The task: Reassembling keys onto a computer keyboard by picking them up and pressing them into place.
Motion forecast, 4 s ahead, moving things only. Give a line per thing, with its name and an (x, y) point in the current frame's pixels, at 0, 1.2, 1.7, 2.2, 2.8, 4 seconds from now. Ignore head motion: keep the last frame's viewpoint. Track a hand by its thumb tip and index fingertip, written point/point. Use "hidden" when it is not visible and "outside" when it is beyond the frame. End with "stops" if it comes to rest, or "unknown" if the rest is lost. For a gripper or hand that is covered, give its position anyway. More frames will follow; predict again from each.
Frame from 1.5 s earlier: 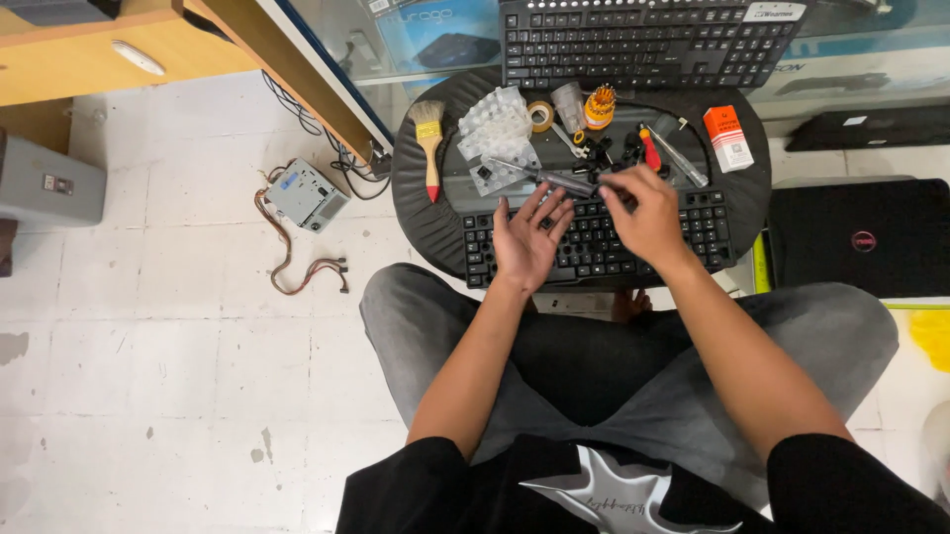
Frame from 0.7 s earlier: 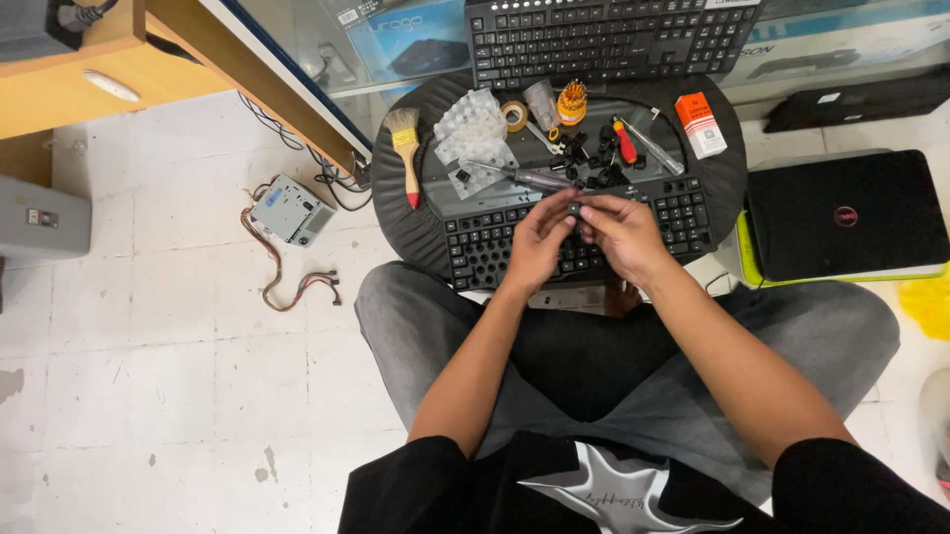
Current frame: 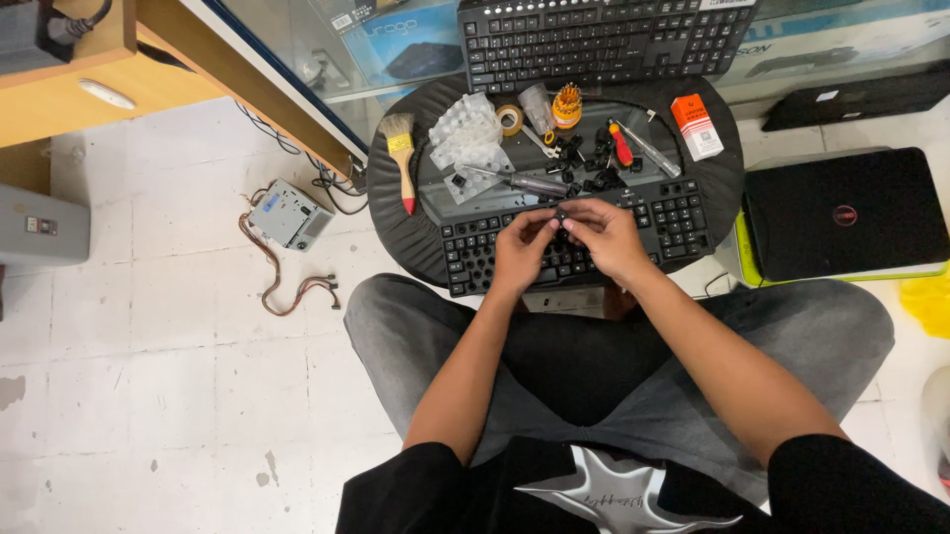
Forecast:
black keycap: (560, 215) (511, 231) (500, 220) (501, 204) (507, 205) (507, 237)
left hand: (557, 221)/(554, 211) (502, 231)/(504, 224) (440, 250)/(442, 238) (428, 260)/(418, 227) (472, 271)/(466, 238) (481, 277)/(484, 246)
right hand: (562, 223)/(562, 203) (517, 235)/(506, 223) (503, 225)/(500, 212) (505, 213)/(504, 197) (508, 210)/(508, 196) (509, 243)/(502, 228)

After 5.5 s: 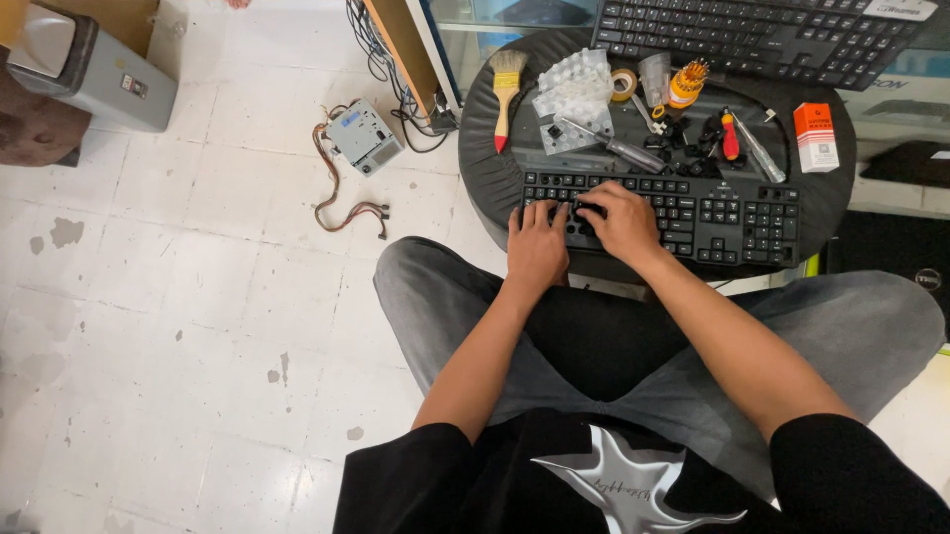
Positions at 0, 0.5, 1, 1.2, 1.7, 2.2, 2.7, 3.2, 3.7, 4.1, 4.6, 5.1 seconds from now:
black keycap: hidden hidden hidden hidden hidden (666, 127) (738, 137) (764, 162) (733, 167) (738, 171) (695, 197) (681, 208)
left hand: (555, 232)/(565, 205) (556, 236)/(564, 205) (569, 213)/(560, 212) (568, 212)/(559, 209) (568, 213)/(559, 208) (576, 233)/(565, 205) (602, 264)/(565, 214) (599, 267)/(567, 214) (601, 269)/(572, 216) (623, 266)/(599, 210) (646, 267)/(639, 206) (641, 270)/(641, 216)
right hand: (584, 208)/(580, 198) (581, 206)/(579, 200) (582, 205)/(590, 206) (575, 208)/(575, 205) (665, 131)/(667, 120) (664, 132)/(670, 121) (735, 141)/(744, 133) (763, 168)/(774, 155) (733, 172)/(745, 159) (741, 175)/(747, 161) (692, 202)/(703, 190) (676, 214)/(687, 199)

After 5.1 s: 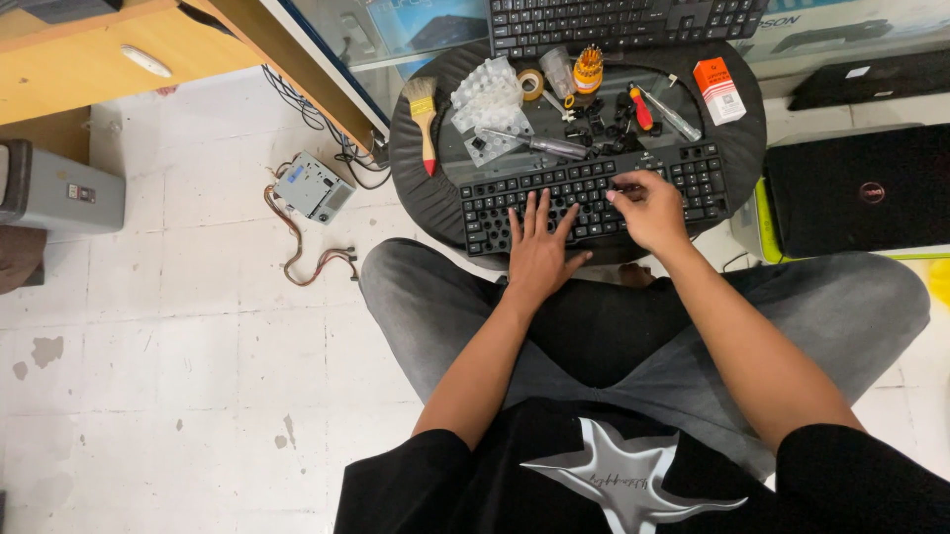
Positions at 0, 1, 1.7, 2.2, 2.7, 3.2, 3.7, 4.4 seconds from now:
black keycap: (613, 187) (581, 213) (576, 211) (578, 208) (578, 209) (576, 210) (576, 212) hidden
right hand: (609, 194)/(617, 178) (586, 215)/(581, 210) (578, 215)/(576, 212) (581, 214)/(576, 199) (583, 212)/(579, 205) (580, 215)/(579, 211) (580, 215)/(576, 214) (576, 257)/(578, 220)

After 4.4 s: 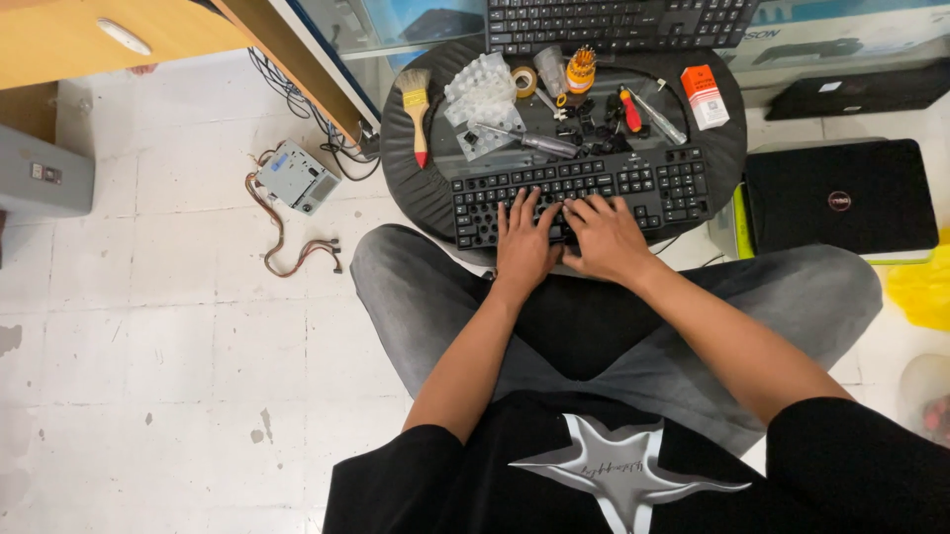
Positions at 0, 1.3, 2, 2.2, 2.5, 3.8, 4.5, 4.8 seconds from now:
black keycap: hidden (585, 129) (600, 131) (608, 134) stops
right hand: (563, 251)/(566, 214) (587, 136)/(587, 124) (604, 135)/(604, 121) (611, 141)/(612, 124) (606, 150)/(610, 131) (609, 138)/(616, 124) (602, 142)/(611, 133) (605, 142)/(613, 132)

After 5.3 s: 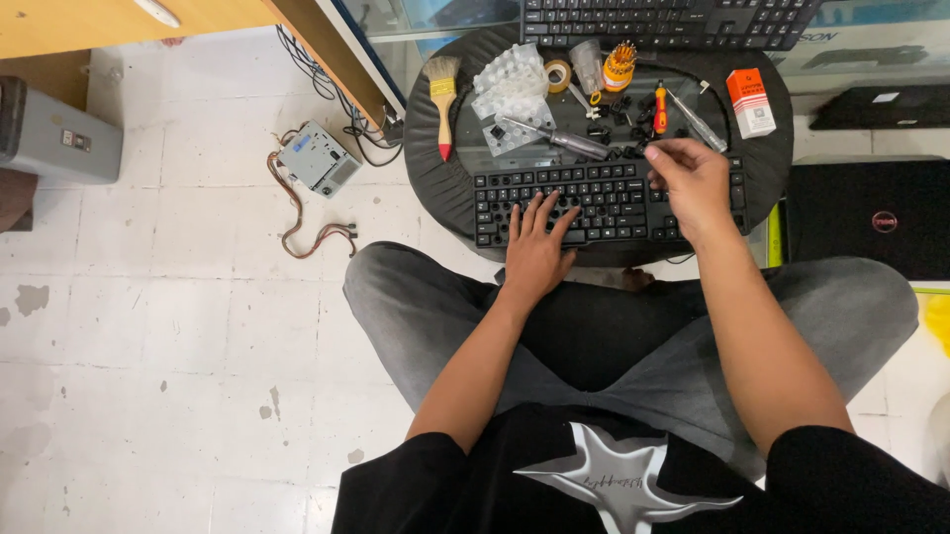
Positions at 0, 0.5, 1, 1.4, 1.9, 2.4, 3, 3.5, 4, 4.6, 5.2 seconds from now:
black keycap: (647, 147) (632, 157) (614, 164) (591, 181) (572, 212) (570, 213) (570, 211) (569, 214) hidden hidden hidden
right hand: (646, 148)/(654, 142) (630, 163)/(641, 146) (609, 176)/(621, 149) (593, 191)/(592, 166) (575, 216)/(573, 205) (577, 217)/(574, 217) (575, 213)/(572, 211) (577, 213)/(571, 213) (573, 213)/(566, 214) (629, 149)/(625, 137) (617, 154)/(616, 145)

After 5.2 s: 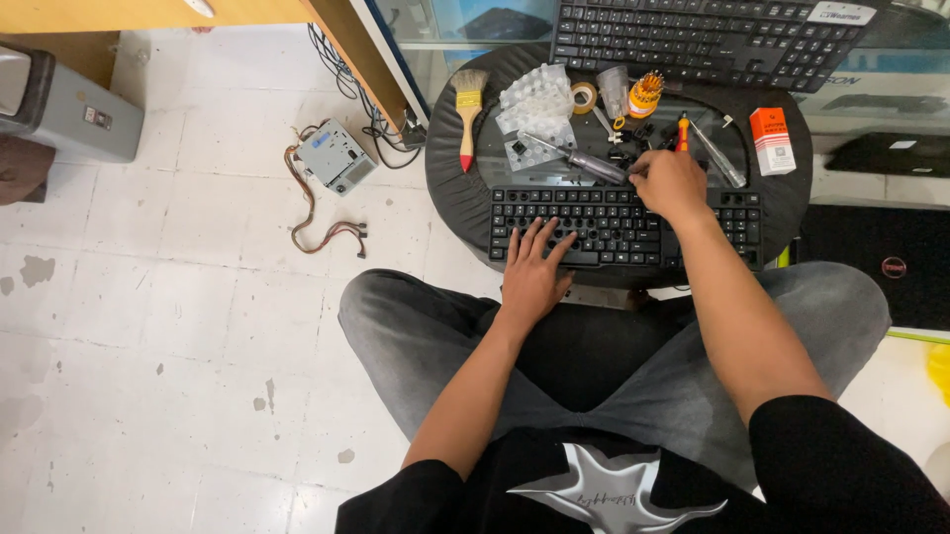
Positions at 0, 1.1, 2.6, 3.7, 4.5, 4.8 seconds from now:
black keycap: hidden hidden (599, 177) (636, 213) (628, 214) (612, 216)
left hand: (569, 273)/(574, 234) (569, 277)/(574, 246) (559, 275)/(568, 245) (600, 271)/(580, 231) (590, 265)/(574, 233) (575, 261)/(559, 233)
right hand: (635, 179)/(634, 170) (612, 184)/(619, 180) (602, 189)/(600, 172) (633, 225)/(639, 201) (627, 224)/(634, 204) (611, 226)/(618, 206)

